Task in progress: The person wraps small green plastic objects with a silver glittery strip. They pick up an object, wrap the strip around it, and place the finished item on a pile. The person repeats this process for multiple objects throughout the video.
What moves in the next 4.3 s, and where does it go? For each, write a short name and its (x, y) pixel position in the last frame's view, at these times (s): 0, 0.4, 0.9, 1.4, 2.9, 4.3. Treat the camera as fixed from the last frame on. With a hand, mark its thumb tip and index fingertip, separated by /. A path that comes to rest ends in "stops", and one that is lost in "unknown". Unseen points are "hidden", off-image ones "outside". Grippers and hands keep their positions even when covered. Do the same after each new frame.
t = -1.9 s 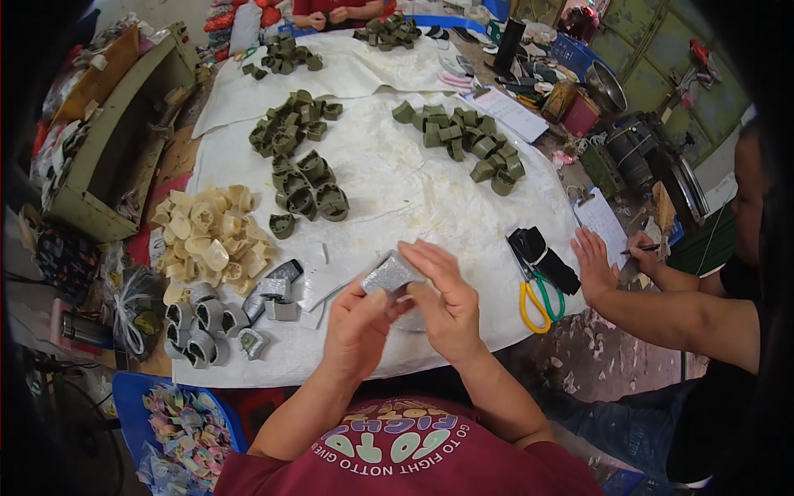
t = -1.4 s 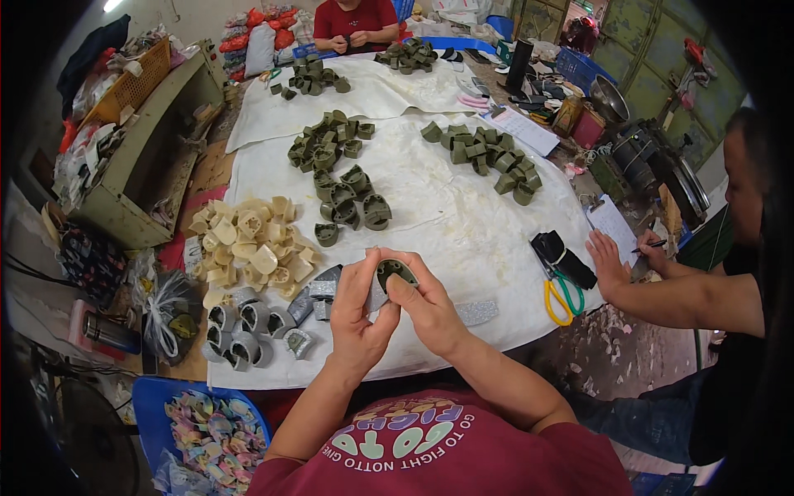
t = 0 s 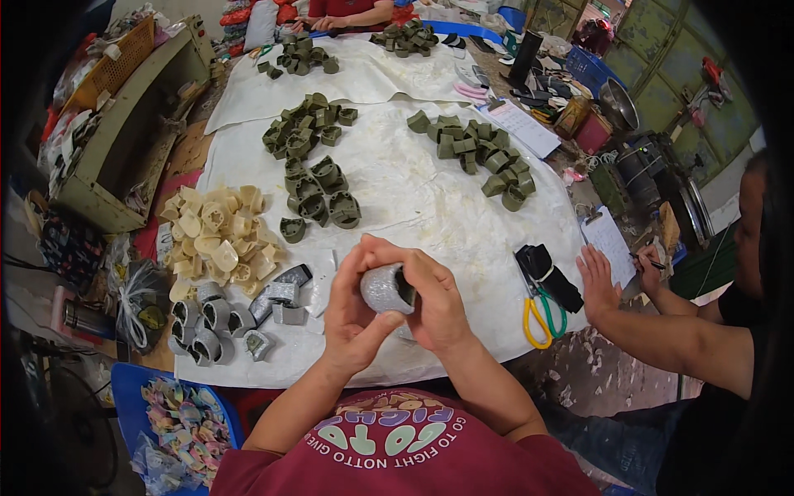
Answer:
green plastic piece wrapped in silver glitter: (388, 289) (354, 276) (386, 282) (372, 278) (374, 286) (188, 301)
left hand: (401, 318)/(359, 245) (369, 309)/(328, 243) (372, 304)/(342, 231) (385, 294)/(367, 250) (357, 293)/(341, 239) (197, 286)/(192, 275)
right hand: (400, 271)/(380, 243) (380, 279)/(358, 241) (399, 282)/(369, 257) (378, 301)/(374, 258) (378, 303)/(365, 259) (413, 317)/(417, 309)

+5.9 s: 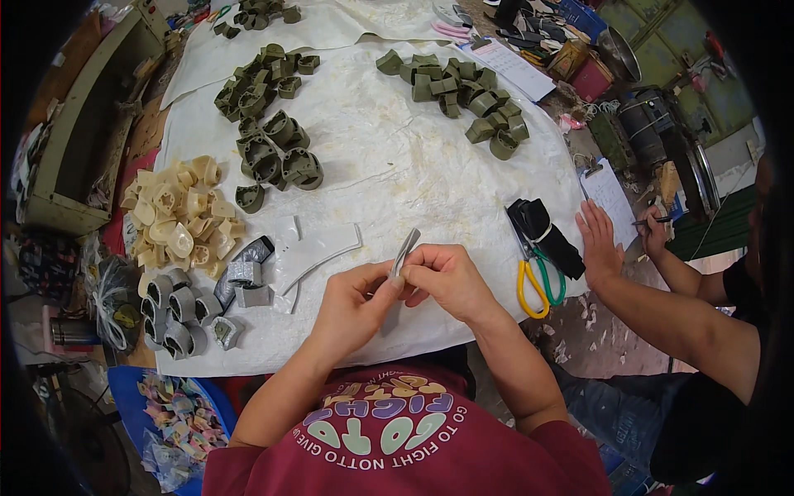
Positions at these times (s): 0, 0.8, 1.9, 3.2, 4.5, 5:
green plastic heel piece: hidden hidden hidden (405, 85) (348, 267) (354, 268)
silver glitter strip: (402, 258) (422, 223) (539, 242) (535, 245) (404, 281) (389, 289)
green plastic heel piece: hidden hidden (228, 163) (232, 195) stops
left hand: (399, 283)/(402, 269) (435, 271)/(445, 248) (221, 167)/(221, 156) (411, 100)/(399, 74) (345, 278)/(329, 214) (347, 289)/(331, 216)
right hand: (404, 269)/(400, 276) (450, 234)/(460, 218) (536, 250)/(534, 246) (527, 255)/(531, 249) (404, 284)/(395, 264) (391, 284)/(386, 225)

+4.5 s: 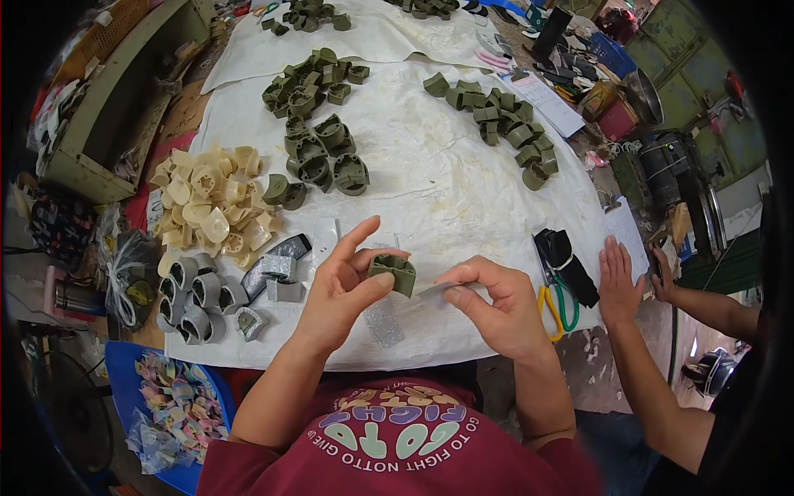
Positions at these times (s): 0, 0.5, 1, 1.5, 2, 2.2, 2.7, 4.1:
green plastic heel piece: (392, 273) (398, 275) (401, 275) (398, 276) (424, 294) (433, 306) (422, 275) (426, 296)
silver glitter strip: (447, 290) (432, 296) (435, 295) (442, 285) (467, 275) (465, 260) (466, 268) (446, 293)
left hand: (391, 283)/(378, 221) (391, 293)/(381, 223) (398, 292)/(383, 220) (414, 293)/(371, 212) (434, 320)/(381, 218) (439, 333)/(401, 226) (433, 311)/(407, 264) (433, 324)/(433, 268)
right hand: (447, 294)/(440, 274) (435, 292)/(436, 237) (438, 292)/(438, 237) (449, 286)/(459, 238) (466, 287)/(448, 270) (461, 286)/(445, 272) (449, 282)/(455, 255) (451, 300)/(450, 282)

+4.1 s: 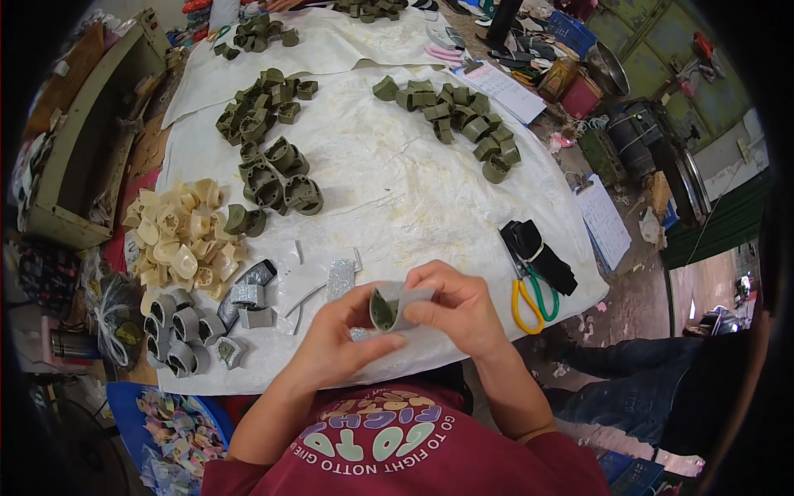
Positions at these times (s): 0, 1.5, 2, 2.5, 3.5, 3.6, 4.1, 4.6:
green plastic heel piece: (387, 309) (393, 318) (364, 266) (382, 284) (372, 285) (372, 288) (359, 277) (372, 287)
silver glitter strip: (407, 304) (390, 321) (368, 275) (374, 293) (368, 289) (369, 289) (351, 281) (356, 292)
left hand: (398, 335)/(391, 280) (377, 323)/(384, 285) (375, 290)/(379, 258) (397, 322)/(377, 248) (394, 323)/(348, 243) (393, 321)/(346, 241) (372, 305)/(326, 235) (371, 318)/(325, 238)
right hand: (412, 310)/(409, 291) (395, 324)/(389, 287) (392, 283)/(387, 246) (403, 266)/(370, 248) (392, 268)/(359, 262) (387, 266)/(358, 254) (354, 298)/(364, 238) (371, 282)/(357, 251)

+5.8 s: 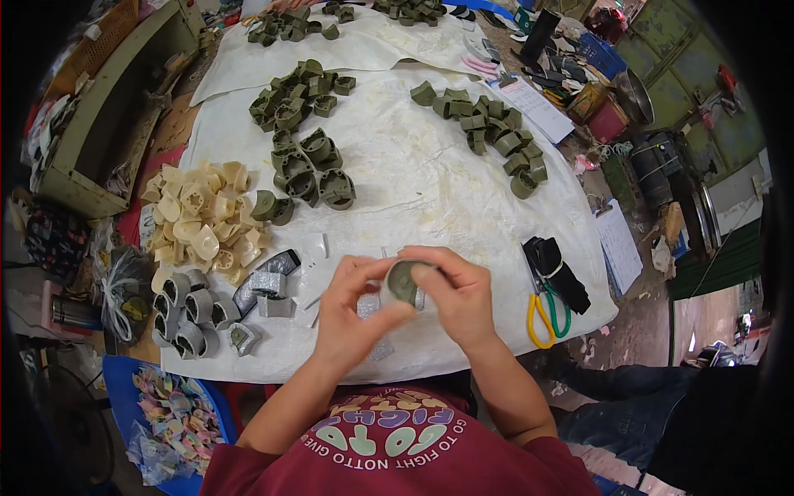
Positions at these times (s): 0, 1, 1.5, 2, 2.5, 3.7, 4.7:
green plastic heel piece: (406, 283) (392, 300) (382, 280) (382, 290) hidden hidden hidden
silver glitter strip: (395, 291) (393, 309) (385, 294) (385, 300) hidden hidden hidden
silver glitter strip: (370, 304) (370, 304) (370, 304) (370, 304) (370, 304) (394, 278) (550, 321)
silver glitter strip: hidden hidden hidden hidden hidden (390, 285) (365, 325)
left hand: (408, 303)/(387, 248) (361, 299)/(357, 232) (352, 296)/(349, 223) (368, 277)/(380, 247) (217, 291)/(204, 265) (389, 291)/(396, 270) (348, 281)/(349, 267)
right hand: (410, 277)/(402, 258) (373, 324)/(368, 268) (400, 277)/(378, 250) (386, 267)/(366, 254) (368, 267)/(362, 250) (395, 276)/(398, 283) (568, 320)/(552, 308)

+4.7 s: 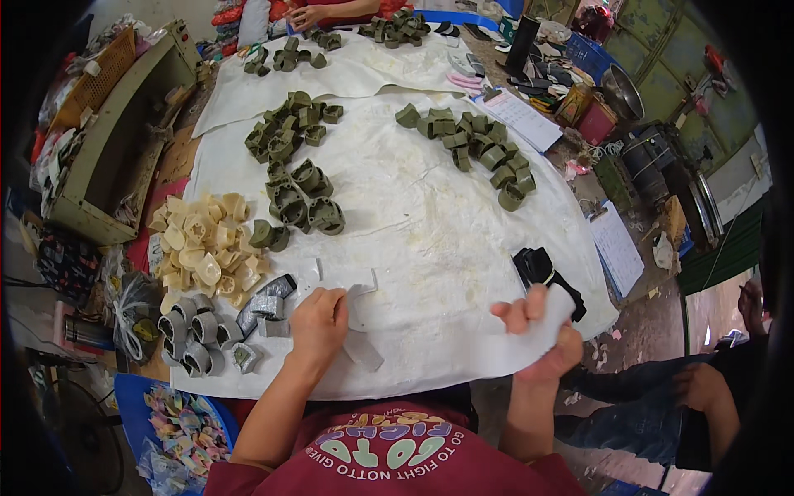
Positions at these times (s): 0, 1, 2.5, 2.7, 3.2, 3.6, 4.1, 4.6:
green plastic heel piece: (407, 117) (376, 74) (381, 301) (383, 302) (368, 294) (400, 320) (405, 305) (411, 337)
silver glitter strip: (536, 332) (507, 293) (404, 323) (406, 323) (409, 294) (441, 295) (449, 298) (439, 300)
left hand: (342, 303)/(342, 289) (375, 76)/(373, 80) (365, 306)/(374, 274) (367, 306)/(375, 273) (382, 309)/(334, 248) (410, 345)/(351, 265) (419, 347)/(378, 267) (412, 369)/(407, 307)
right hand: (550, 331)/(532, 320) (505, 295)/(504, 292) (413, 319)/(410, 264) (417, 318)/(413, 263) (427, 332)/(437, 297) (440, 313)/(425, 299) (433, 310)/(431, 286) (437, 313)/(425, 294)

